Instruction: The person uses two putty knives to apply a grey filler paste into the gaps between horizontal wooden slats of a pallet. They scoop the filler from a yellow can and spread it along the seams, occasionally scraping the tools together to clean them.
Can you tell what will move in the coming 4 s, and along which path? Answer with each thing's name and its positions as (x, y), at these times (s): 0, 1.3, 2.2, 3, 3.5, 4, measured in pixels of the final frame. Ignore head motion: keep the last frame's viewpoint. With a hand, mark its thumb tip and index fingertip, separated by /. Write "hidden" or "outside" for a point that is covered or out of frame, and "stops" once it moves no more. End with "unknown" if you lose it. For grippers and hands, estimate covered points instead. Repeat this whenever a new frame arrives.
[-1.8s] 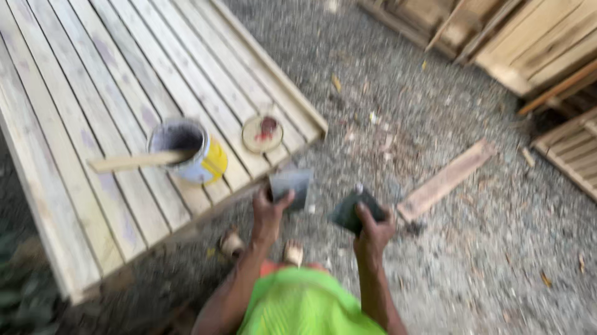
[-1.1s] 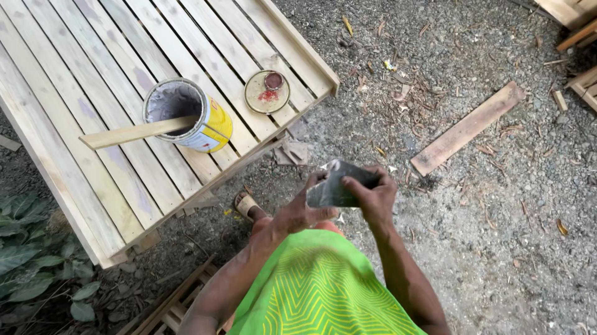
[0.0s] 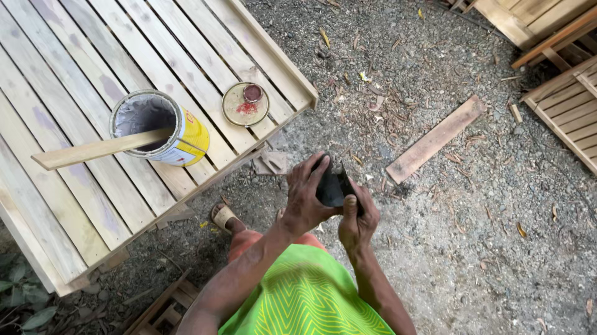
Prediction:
grey metal putty knife: (328, 184) (330, 172) (320, 188) (285, 203) (290, 199) (279, 196)
dark metal putty knife: (349, 188) (344, 178) (340, 197) (400, 219) (320, 195) (328, 198)
left hand: (350, 207)/(325, 156) (354, 189)/(328, 145) (317, 198)/(322, 165) (291, 208)/(289, 200) (288, 197)/(297, 199) (287, 201)/(279, 188)
right hand: (349, 195)/(349, 176) (347, 184)/(345, 163) (339, 223)/(325, 202) (403, 219)/(408, 223) (335, 198)/(336, 194) (336, 195)/(335, 189)

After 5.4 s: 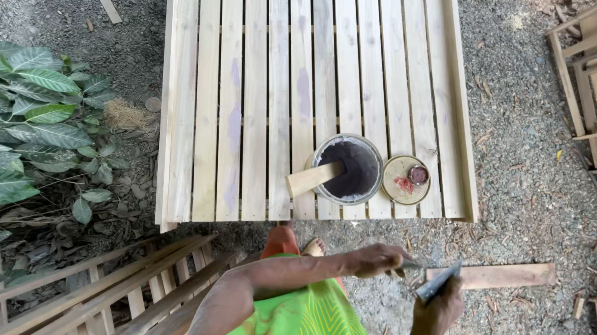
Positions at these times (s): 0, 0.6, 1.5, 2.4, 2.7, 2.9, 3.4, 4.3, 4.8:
grey metal putty knife: (409, 264) (394, 243) (382, 266) (406, 267) (396, 257) (392, 252) (383, 256) (404, 292) (414, 291)
dark metal putty knife: (438, 282) (432, 278) (418, 255) (418, 306) (430, 300) (428, 303) (409, 263) (435, 271) (415, 295)
left hand: (397, 258)/(412, 267) (393, 277)/(404, 224) (383, 295)/(384, 250) (416, 293)/(399, 241) (397, 264)/(389, 243) (394, 260)/(393, 244) (380, 262)/(392, 247) (396, 304)/(405, 277) (409, 296)/(415, 281)
right hand: (432, 277)/(434, 278) (433, 289)/(441, 281) (419, 259)/(421, 252) (429, 309)/(434, 302) (437, 305)/(445, 296) (427, 307)/(435, 300) (401, 282)/(409, 268) (455, 272)/(449, 269) (436, 284)/(421, 280)

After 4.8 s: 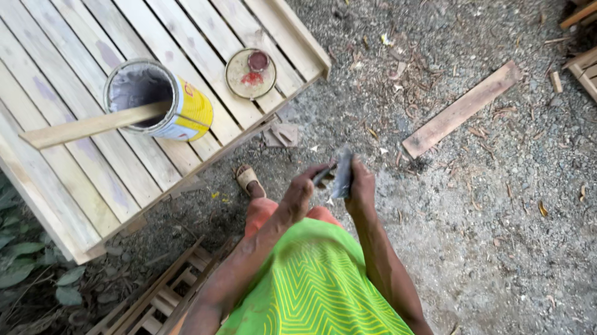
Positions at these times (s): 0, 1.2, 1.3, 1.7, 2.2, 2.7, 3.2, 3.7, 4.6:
grey metal putty knife: (323, 174) (327, 177) (328, 172) (331, 174) (325, 159) (334, 154) (317, 148) (325, 181) (318, 194)
dark metal putty knife: (342, 175) (350, 143) (343, 145) (360, 152) (380, 145) (352, 169) (352, 165) (370, 157) (375, 164)
left hand: (309, 183)/(330, 163) (311, 184)/(334, 159) (312, 182)/(333, 158) (310, 184)/(333, 157) (346, 179)/(315, 139) (348, 178)/(326, 131) (311, 172)/(312, 123) (329, 208)/(318, 145) (325, 202)/(330, 180)
right hand: (355, 153)/(343, 158) (367, 130)/(357, 134) (351, 139)/(345, 143) (362, 149)/(359, 149) (388, 166)/(398, 153) (361, 171)/(358, 157) (363, 191)/(342, 176) (369, 168)/(368, 157) (389, 155)/(379, 159)

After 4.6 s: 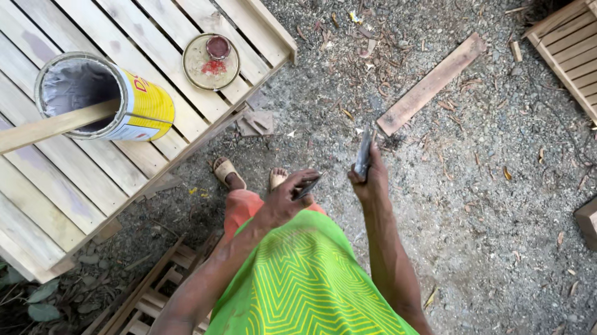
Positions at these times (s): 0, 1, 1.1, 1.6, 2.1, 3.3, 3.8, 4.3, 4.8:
grey metal putty knife: (307, 188) (315, 159) (307, 153) (248, 176) (203, 163) (149, 103) (70, 114) outside (4, 58)
dark metal putty knife: (364, 155) (369, 155) (365, 149) (350, 159) (234, 112) (195, 47) (154, 27) outside (65, 20)
yellow can of grey filler: (104, 99) (104, 99) (104, 99) (104, 99) (104, 99) outside outside stops
flat wooden stirring stick: (58, 125) (58, 125) (58, 125) (58, 125) (58, 125) outside outside outside outside
left hand: (314, 197)/(318, 173) (309, 172)/(314, 139) (307, 172)/(304, 138) (258, 186)/(251, 177) (204, 173)/(195, 166) (161, 114)/(160, 106) (54, 121)/(69, 114) outside outside/(5, 64)
right hand: (377, 145)/(368, 150) (368, 160)/(369, 158) (376, 160)/(378, 158) (361, 150)/(362, 147) (188, 87)/(185, 71) outside outside outside outside

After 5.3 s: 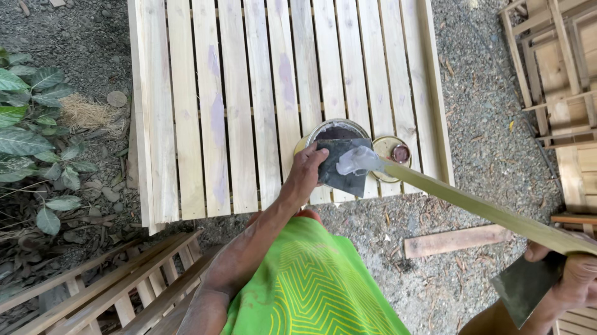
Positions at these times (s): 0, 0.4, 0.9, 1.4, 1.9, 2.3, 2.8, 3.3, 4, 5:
grey metal putty knife: (343, 166) (339, 163) (334, 158) (274, 154) (305, 176) (325, 179) (261, 160) (151, 169) (277, 178) (391, 204)
dark metal putty knife: (527, 285) (533, 289) (524, 277) (504, 272) (401, 245) (372, 237) (330, 214) (333, 188) (358, 223) (371, 259)
yellow can of grey filler: (334, 149) (334, 149) (334, 149) (334, 149) (334, 149) (337, 167) (291, 150) (286, 145) stops
flat wooden stirring stick: (471, 203) (477, 203) (482, 195) (469, 192) (389, 151) (403, 156) (332, 122) (261, 116) stops
left hand: (325, 151)/(335, 150) (323, 151)/(332, 152) (316, 144)/(327, 140) (250, 147)/(262, 147) (290, 159)/(307, 148) (306, 167)/(320, 153) (241, 154)/(252, 145) (124, 166)/(141, 152) (258, 158)/(276, 156) (314, 176)/(326, 179)
right hand: (591, 255)/(544, 244) (577, 239)/(543, 237) (564, 233)/(536, 236) (534, 224)/(514, 231) (379, 201)/(393, 175) (349, 207)/(354, 190) (303, 188)/(312, 164) (341, 165)/(334, 180) (376, 208)/(361, 213) (381, 224)/(371, 233)

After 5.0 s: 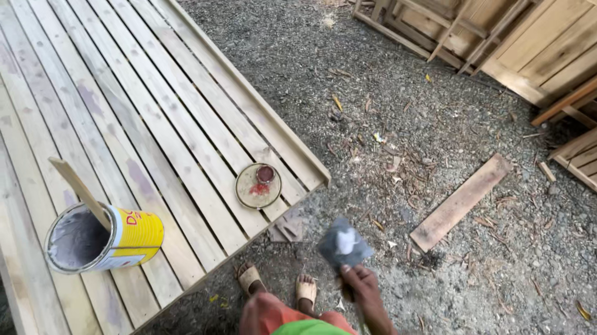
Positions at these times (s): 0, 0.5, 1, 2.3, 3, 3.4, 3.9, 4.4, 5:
grey metal putty knife: (344, 245) (378, 258) (334, 282) (278, 270) (276, 263) (278, 261) (296, 265) (340, 261) (369, 273)
dark metal putty knife: (358, 312) (396, 319) (378, 333) (316, 228) (309, 221) (306, 223) (329, 261) (359, 261) (399, 260)
left hand: (260, 266)/(278, 257) (169, 286)/(173, 258) (309, 303)/(325, 290) (257, 264)/(273, 260) (255, 260)/(273, 262) (260, 260)/(275, 264) (282, 261)/(293, 258) (331, 263)/(340, 262) (355, 266)/(357, 266)
right hand: (347, 269)/(344, 284) (382, 274)/(381, 285) (346, 298)/(355, 310) (313, 226)/(312, 222) (311, 218)/(308, 217) (309, 223)/(307, 220) (332, 265)/(323, 255) (369, 277)/(356, 275) (401, 280)/(387, 274)

